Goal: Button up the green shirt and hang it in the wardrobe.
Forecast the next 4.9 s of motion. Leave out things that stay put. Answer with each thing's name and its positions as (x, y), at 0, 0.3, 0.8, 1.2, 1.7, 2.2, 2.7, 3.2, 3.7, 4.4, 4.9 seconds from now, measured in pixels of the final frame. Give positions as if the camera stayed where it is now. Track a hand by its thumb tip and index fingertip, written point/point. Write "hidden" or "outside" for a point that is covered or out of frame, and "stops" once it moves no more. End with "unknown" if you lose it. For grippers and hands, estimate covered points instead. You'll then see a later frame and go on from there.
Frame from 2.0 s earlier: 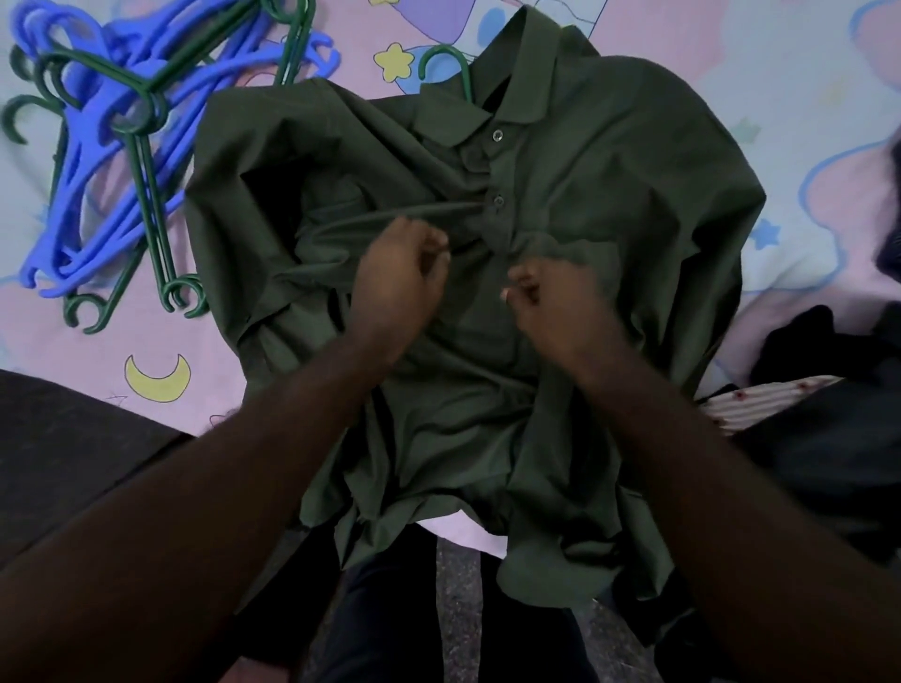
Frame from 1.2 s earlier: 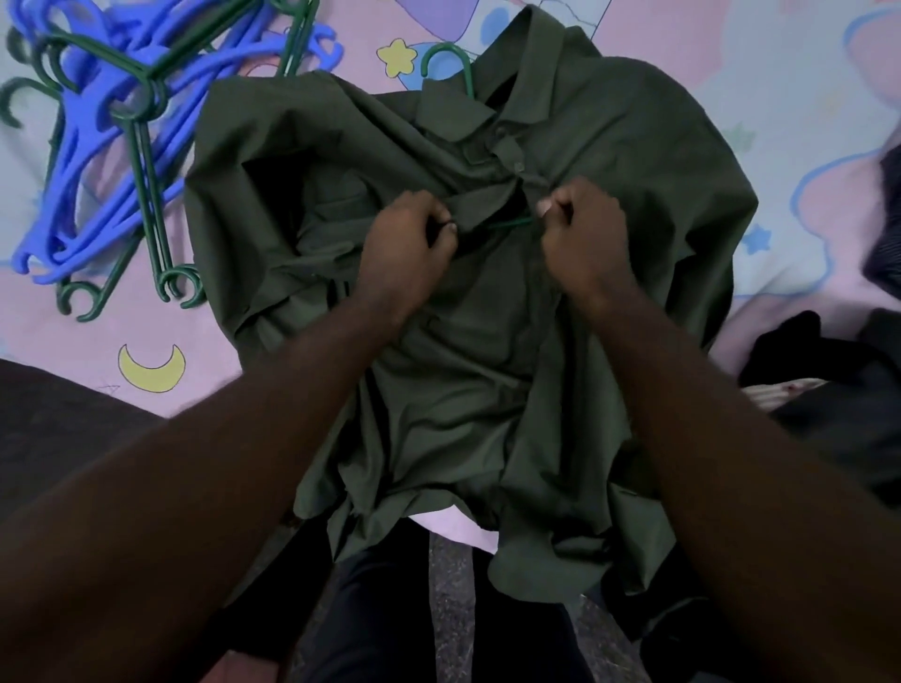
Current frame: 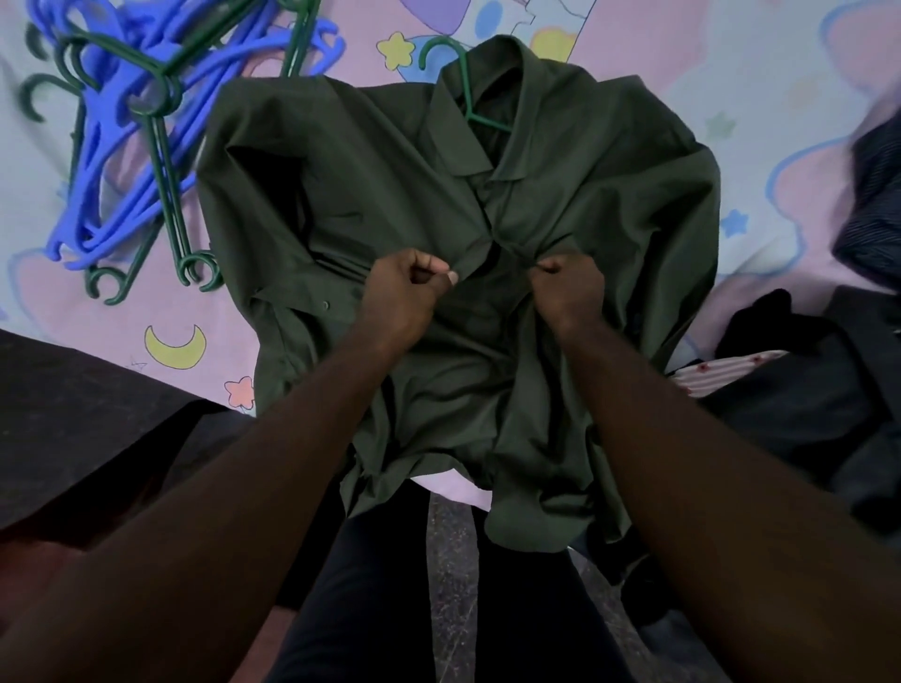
dark green button-up shirt: (479, 289) (473, 290) (472, 285) (471, 289) (469, 281) (471, 275) (470, 275) (472, 273) (472, 265) (473, 276) (462, 275)
left hand: (454, 271)/(446, 274) (436, 237)/(431, 240) (452, 310)/(446, 309) (460, 311)/(461, 311) (448, 294)/(457, 296) (454, 291)/(458, 290) (454, 290)/(460, 291) (457, 291)/(457, 290) (461, 275)/(464, 294) (435, 192)/(440, 196) (442, 331)/(424, 294)
right hand: (534, 270)/(532, 273) (534, 215)/(535, 216) (490, 313)/(494, 311) (471, 306)/(473, 323) (475, 303)/(468, 308) (477, 287)/(470, 289) (471, 293)/(466, 296) (475, 306)/(476, 301) (469, 292)/(475, 296) (451, 311)/(458, 304) (458, 281)/(482, 260)

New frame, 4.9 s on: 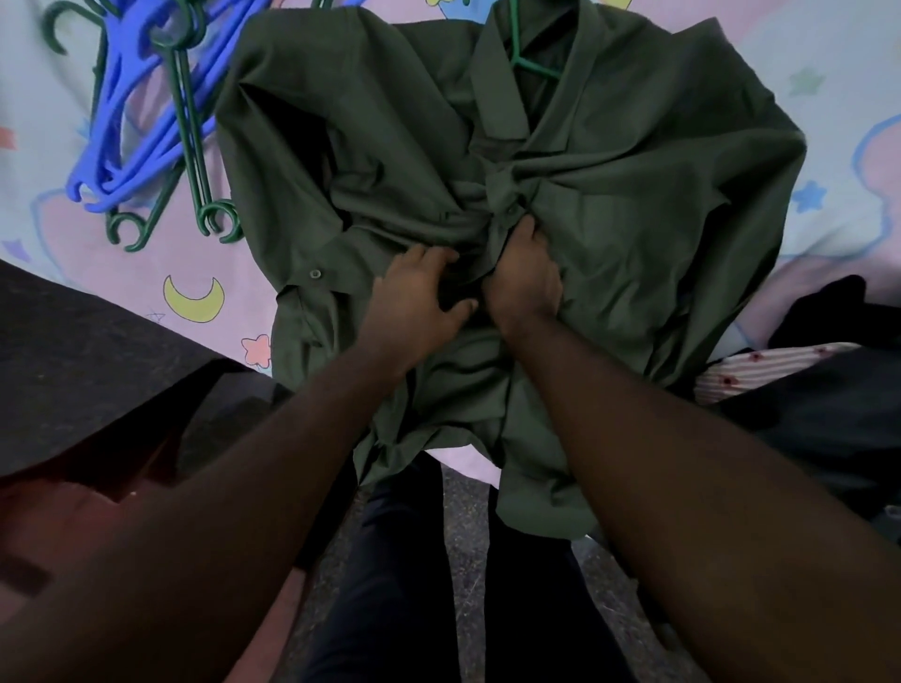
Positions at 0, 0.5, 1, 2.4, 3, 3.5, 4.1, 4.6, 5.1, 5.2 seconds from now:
dark green button-up shirt: (496, 239) (507, 251) (553, 259) (501, 271) (501, 278) (514, 252) (524, 233) (598, 300) (602, 371) (611, 383)
left hand: (470, 298)/(452, 258) (411, 310)/(405, 288) (489, 356)/(505, 321) (477, 199)/(470, 257) (502, 171)/(503, 207) (519, 175)/(512, 210) (478, 302)/(466, 300) outside (539, 429)/(582, 445) (561, 464)/(603, 461)
right hand: (490, 247)/(518, 225) (540, 319)/(528, 313) (534, 326)/(528, 338) (524, 221)/(505, 239) (528, 181)/(538, 221) (565, 178)/(557, 210) (605, 263)/(620, 252) (838, 151)/outside (569, 435)/(566, 456) (560, 449)/(565, 467)

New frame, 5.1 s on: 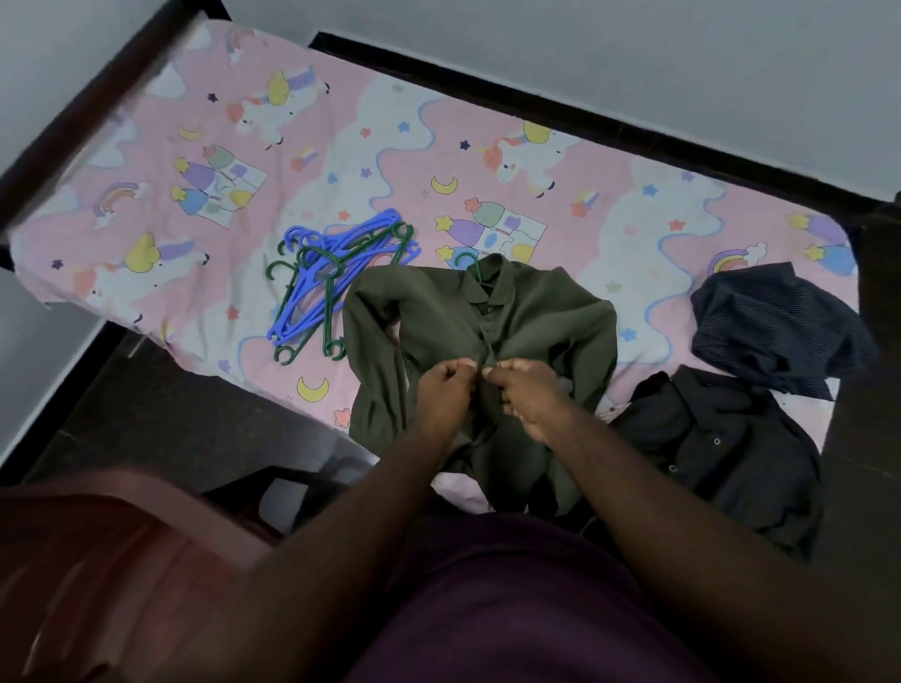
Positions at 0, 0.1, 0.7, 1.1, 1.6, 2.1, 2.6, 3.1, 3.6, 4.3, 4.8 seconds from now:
dark green button-up shirt: (486, 352) (489, 357) (495, 362) (499, 369) (495, 366) (493, 347) (483, 351) (474, 348) (467, 340) (491, 382) (511, 392)
left hand: (473, 368)/(484, 373) (481, 382)/(493, 383) (477, 383)/(482, 383) (477, 390)/(483, 392) (481, 395)/(485, 414) (486, 367)/(484, 383) (471, 340)/(472, 337) (432, 331)/(435, 336) (457, 374)/(467, 361) (473, 418)/(468, 417) (491, 416)/(500, 421)
right hand: (481, 372)/(480, 376) (480, 377)/(481, 382) (489, 378)/(492, 386) (496, 394)/(494, 396) (490, 397)/(497, 410) (493, 363)/(492, 370) (490, 347)/(495, 354) (550, 353)/(552, 345) (480, 377)/(478, 396) (492, 411)/(495, 424) (505, 417)/(510, 423)

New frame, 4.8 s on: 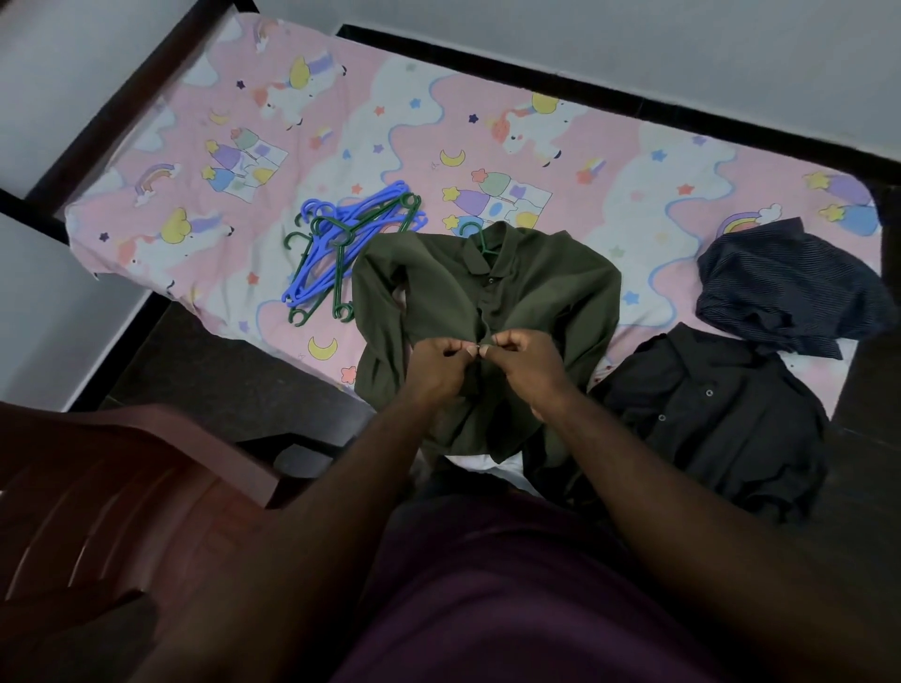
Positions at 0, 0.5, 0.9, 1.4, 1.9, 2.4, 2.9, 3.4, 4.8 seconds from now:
dark green button-up shirt: (487, 324) (491, 321) (488, 318) (482, 318) (476, 331) (473, 325) (476, 338) (478, 349) (489, 329)
left hand: (469, 348)/(477, 353) (473, 350)/(475, 361) (478, 340)/(481, 359) (461, 314)/(459, 336) (416, 388)/(413, 390) (408, 329)/(422, 325) (453, 378)/(459, 371) (459, 398)/(453, 384) (473, 367)/(480, 362)
right hand: (481, 347)/(484, 351) (487, 354)/(485, 358) (488, 343)/(488, 350) (471, 363)/(475, 355) (513, 369)/(513, 370) (506, 343)/(506, 356) (466, 379)/(462, 391) (473, 388)/(477, 397) (485, 361)/(491, 371)

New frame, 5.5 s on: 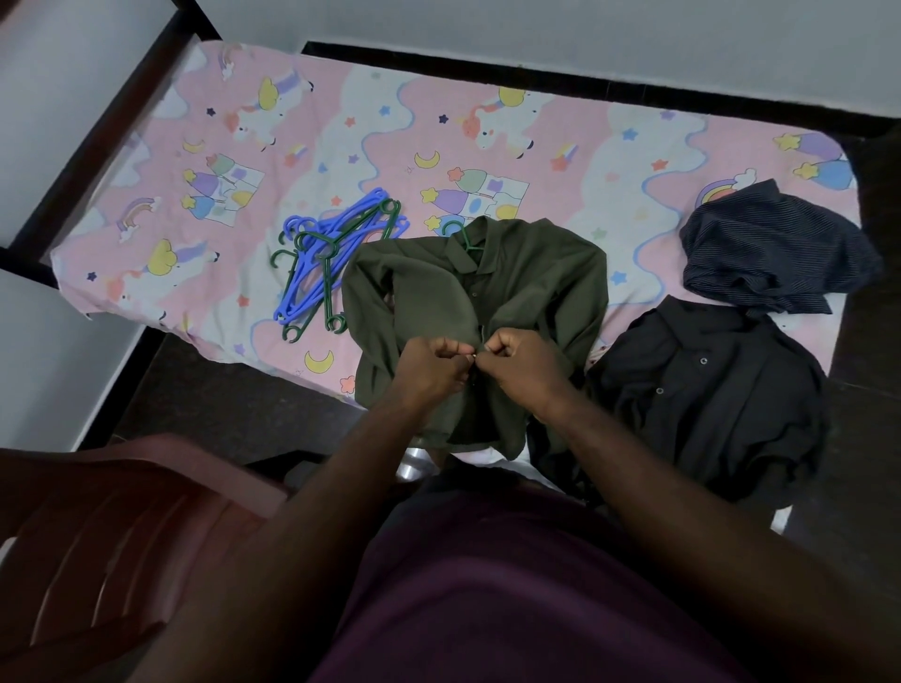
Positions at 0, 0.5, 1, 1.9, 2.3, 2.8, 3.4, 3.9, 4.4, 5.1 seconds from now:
left hand: (464, 359)/(468, 357) (453, 368)/(457, 370) (463, 361)/(465, 374) (455, 344)/(459, 343) (478, 381)/(484, 371) (475, 332)/(468, 317) (450, 352)/(452, 359) (494, 399)/(460, 360) (475, 320)/(468, 327) (360, 345)/(364, 341)
right hand: (479, 358)/(487, 367) (467, 373)/(472, 383) (466, 362)/(474, 363) (454, 353)/(460, 346) (482, 346)/(476, 342) (502, 365)/(493, 349) (535, 306)/(524, 308) (536, 285)/(524, 291) (514, 319)/(518, 323) (555, 270)/(554, 265)

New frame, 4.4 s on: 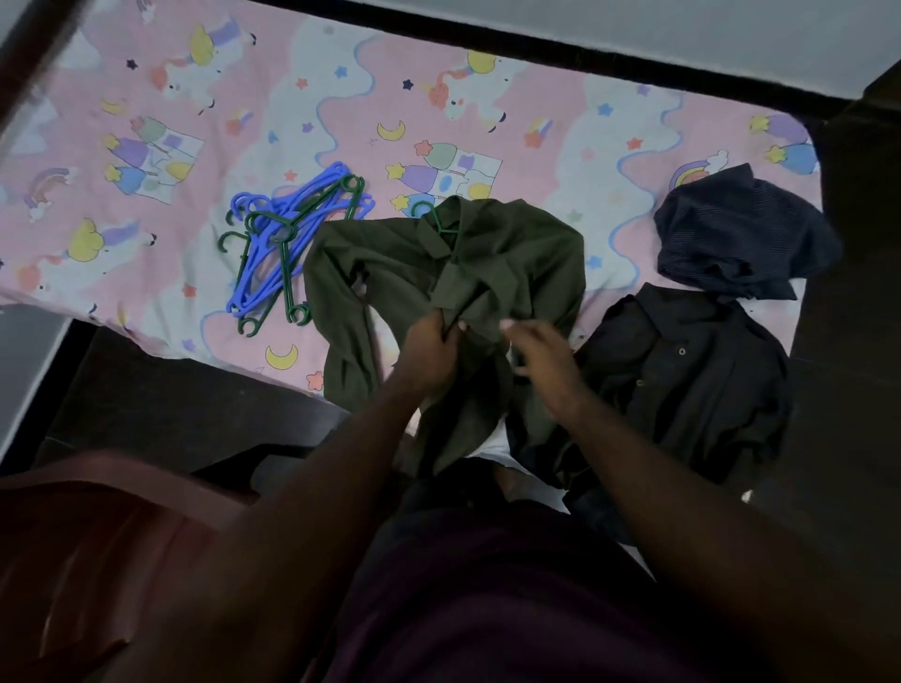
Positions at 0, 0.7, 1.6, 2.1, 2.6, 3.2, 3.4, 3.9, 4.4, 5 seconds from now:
dark green button-up shirt: (458, 310) (448, 319) (457, 356) (447, 321) (439, 312) (446, 311) (450, 280) (445, 229) (288, 15) hidden
green plastic hanger: (434, 215) (434, 215) (434, 215) (434, 215) (429, 209) (462, 191) (465, 136) outside hidden hidden
left hand: (457, 320)/(449, 326) (331, 350)/(335, 344) (322, 429)/(326, 431) (404, 338)/(394, 332) (413, 229)/(411, 238) (405, 246)/(404, 243) (406, 204)/(405, 199) outside unknown
right hand: (501, 322)/(506, 326) (543, 266)/(541, 260) (602, 375)/(608, 381) (493, 309)/(505, 318) (438, 205)/(446, 193) (461, 159)/(465, 158) (467, 112)/(469, 112) outside unknown

